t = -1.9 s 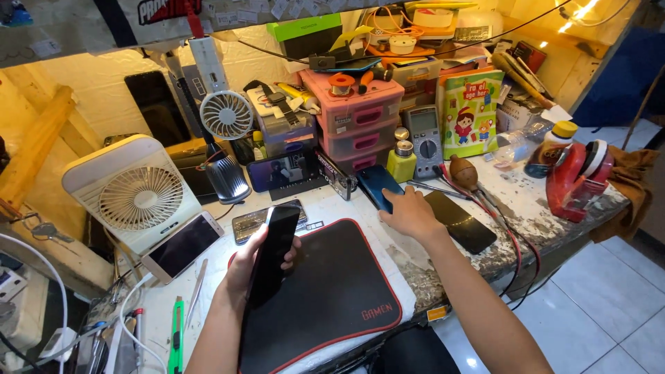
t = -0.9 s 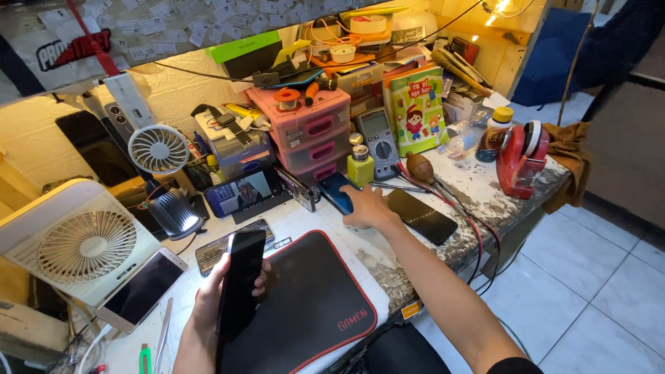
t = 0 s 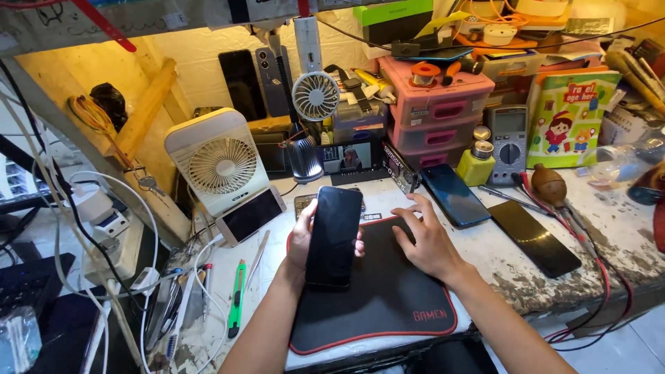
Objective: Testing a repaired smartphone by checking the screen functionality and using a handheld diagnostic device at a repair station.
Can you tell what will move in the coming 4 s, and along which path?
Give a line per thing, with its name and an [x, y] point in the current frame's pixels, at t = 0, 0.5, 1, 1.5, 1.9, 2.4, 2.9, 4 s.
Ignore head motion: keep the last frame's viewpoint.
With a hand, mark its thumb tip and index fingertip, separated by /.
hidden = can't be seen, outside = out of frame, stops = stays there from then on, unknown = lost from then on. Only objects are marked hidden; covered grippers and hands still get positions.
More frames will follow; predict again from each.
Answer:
black smartphone with ocean lock screen: [334, 237] [327, 235] [329, 233] [330, 236] [331, 237] [344, 235] [345, 237] [350, 238]
left hand: [320, 206]/[349, 209] [306, 201]/[349, 213] [306, 203]/[350, 213] [306, 206]/[352, 212] [311, 208]/[354, 208] [328, 204]/[360, 211] [328, 206]/[359, 210] [332, 210]/[362, 214]
right hand: [394, 228]/[393, 214] [399, 231]/[396, 224] [397, 233]/[394, 228] [397, 234]/[393, 230] [396, 236]/[392, 231] [380, 232]/[376, 207] [373, 250]/[358, 226] [371, 250]/[355, 227]

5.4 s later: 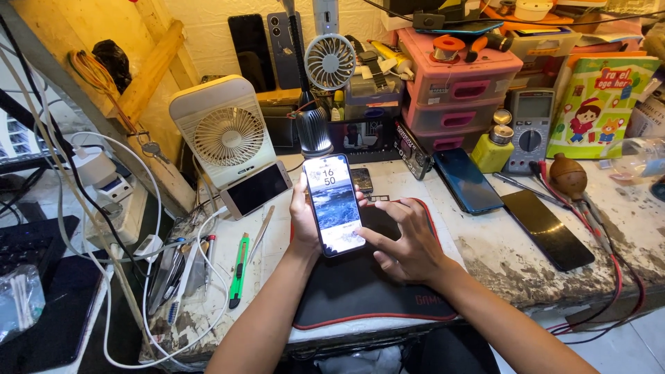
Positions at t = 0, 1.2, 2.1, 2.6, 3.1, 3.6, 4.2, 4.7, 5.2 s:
black smartphone with ocean lock screen: [335, 205] [350, 209] [373, 234] [366, 230] stops
left hand: [303, 172]/[347, 173] [324, 175]/[359, 175] [364, 192]/[390, 205] [353, 189]/[386, 211] [342, 182]/[381, 202] [342, 182]/[381, 192] [341, 183]/[372, 191] [352, 189]/[379, 200] [348, 183]/[380, 199]
right hand: [374, 255]/[358, 230] [369, 258]/[350, 233] [390, 231]/[376, 200] [400, 226]/[388, 200] [399, 226]/[387, 201] [397, 226]/[384, 199] [371, 280]/[350, 257] [384, 233]/[371, 207] [388, 220]/[379, 195]

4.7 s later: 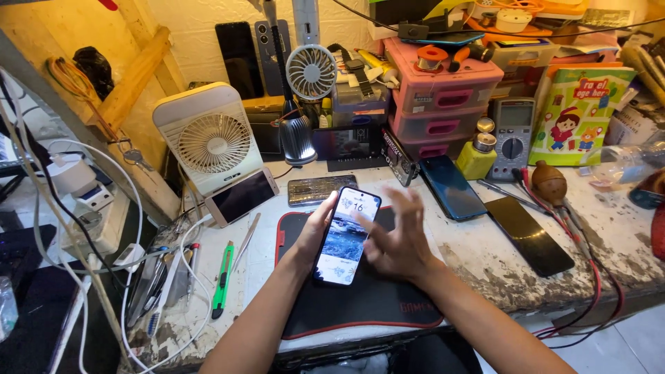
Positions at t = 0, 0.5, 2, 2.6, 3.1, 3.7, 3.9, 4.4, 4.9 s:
black smartphone with ocean lock screen: [347, 237] [347, 235] [349, 234] [347, 232] [335, 242] [346, 266] stops
blue-edged smartphone: [452, 188] [452, 188] [452, 188] [452, 188] [452, 188] [441, 179] [449, 175] [455, 179] [411, 203]
small SIM card tray: [367, 204] [367, 204] [367, 204] [367, 204] [367, 204] [367, 204] [367, 203] [374, 195] [376, 171]
left hand: [335, 196]/[362, 207] [331, 190]/[362, 205] [333, 191]/[363, 202] [326, 189]/[356, 198] [335, 194]/[360, 225] [356, 220]/[341, 245] [359, 207]/[359, 205] [367, 199]/[374, 195] [366, 168]/[370, 172]
right hand: [367, 240]/[354, 213] [371, 227]/[362, 202] [350, 257]/[336, 232] [360, 246]/[352, 226] [402, 207]/[397, 197] [436, 197]/[452, 183] [439, 194]/[460, 179] [451, 181]/[443, 163] [412, 208]/[410, 178]

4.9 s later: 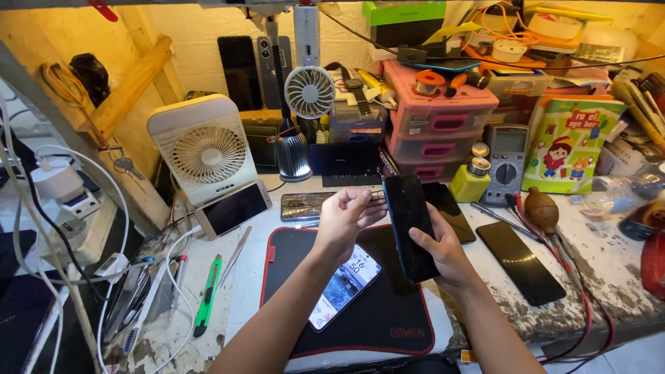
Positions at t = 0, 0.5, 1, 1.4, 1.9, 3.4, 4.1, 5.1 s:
black smartphone with ocean lock screen: [342, 288] [342, 288] [342, 288] [342, 288] [342, 288] [352, 295] [320, 189] [306, 201]
blue-edged smartphone: [412, 228] [408, 226] [402, 229] [407, 236] [456, 219] [439, 208] [453, 219] [453, 219]
left hand: [368, 190]/[371, 194] [368, 190]/[371, 197] [373, 199]/[372, 204] [384, 205]/[388, 210] [347, 215]/[344, 218] [378, 301]/[359, 256] [345, 189]/[307, 174] [265, 169]/[322, 165]
right hand: [412, 232]/[411, 202] [405, 234]/[412, 201] [398, 235]/[410, 197] [404, 243]/[412, 198] [450, 222]/[478, 195] [418, 224]/[417, 214] [351, 196]/[340, 193] [328, 225]/[333, 215]

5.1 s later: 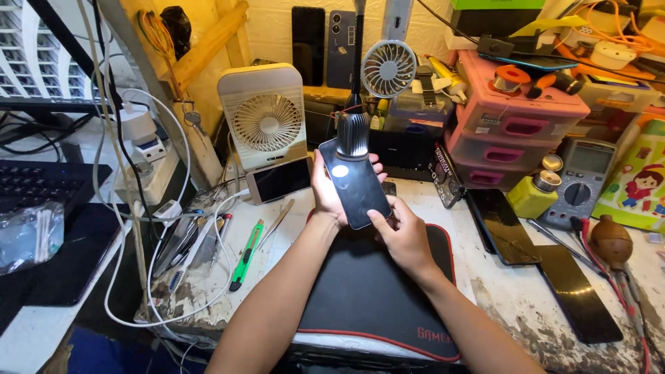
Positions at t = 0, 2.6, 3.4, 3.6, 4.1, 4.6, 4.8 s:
black smartphone with ocean lock screen: [354, 183] [357, 188] [387, 215] [385, 217] [367, 204] [372, 200] [376, 204]
left hand: [317, 144]/[374, 150] [321, 155]/[380, 163] [364, 164]/[408, 182] [364, 164]/[404, 182] [337, 160]/[391, 176] [342, 159]/[396, 175] [353, 165]/[402, 183]
right hand: [370, 211]/[376, 203] [405, 214]/[415, 180] [430, 206]/[415, 202] [429, 207]/[418, 205] [437, 95]/[436, 92] [466, 60]/[475, 66] [466, 69]/[471, 69]

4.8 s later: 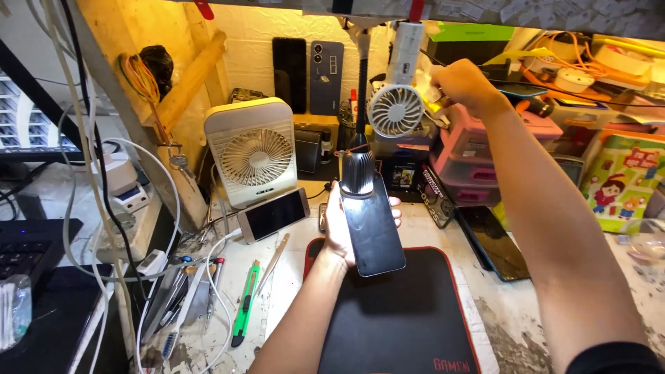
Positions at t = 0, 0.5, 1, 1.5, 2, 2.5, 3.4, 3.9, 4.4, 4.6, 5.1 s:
black smartphone with ocean lock screen: [372, 225] [407, 256] [374, 233] [385, 240] [386, 241] [388, 239] [389, 235] [394, 254] [378, 289] stops
small white wipe: hidden [418, 236] [433, 204] hidden hidden hidden [418, 167] [429, 276] [445, 274] [451, 277] [459, 288]
left hand: [342, 187]/[391, 201] [385, 201]/[434, 225] [355, 191]/[396, 209] [363, 197]/[405, 215] [362, 195]/[405, 214] [362, 194]/[406, 212] [358, 181]/[411, 203] [362, 200]/[417, 228] [345, 235]/[402, 262] [347, 237]/[401, 241] [348, 235]/[394, 228]
right hand: [440, 90]/[444, 90] [434, 240]/[435, 237] [437, 206]/[432, 200] [401, 142]/[404, 136] [404, 165]/[410, 139] [402, 155]/[413, 129] [433, 176]/[432, 160] [441, 287]/[441, 270] [454, 293]/[448, 277] [461, 294]/[452, 281] [392, 351]/[380, 325]

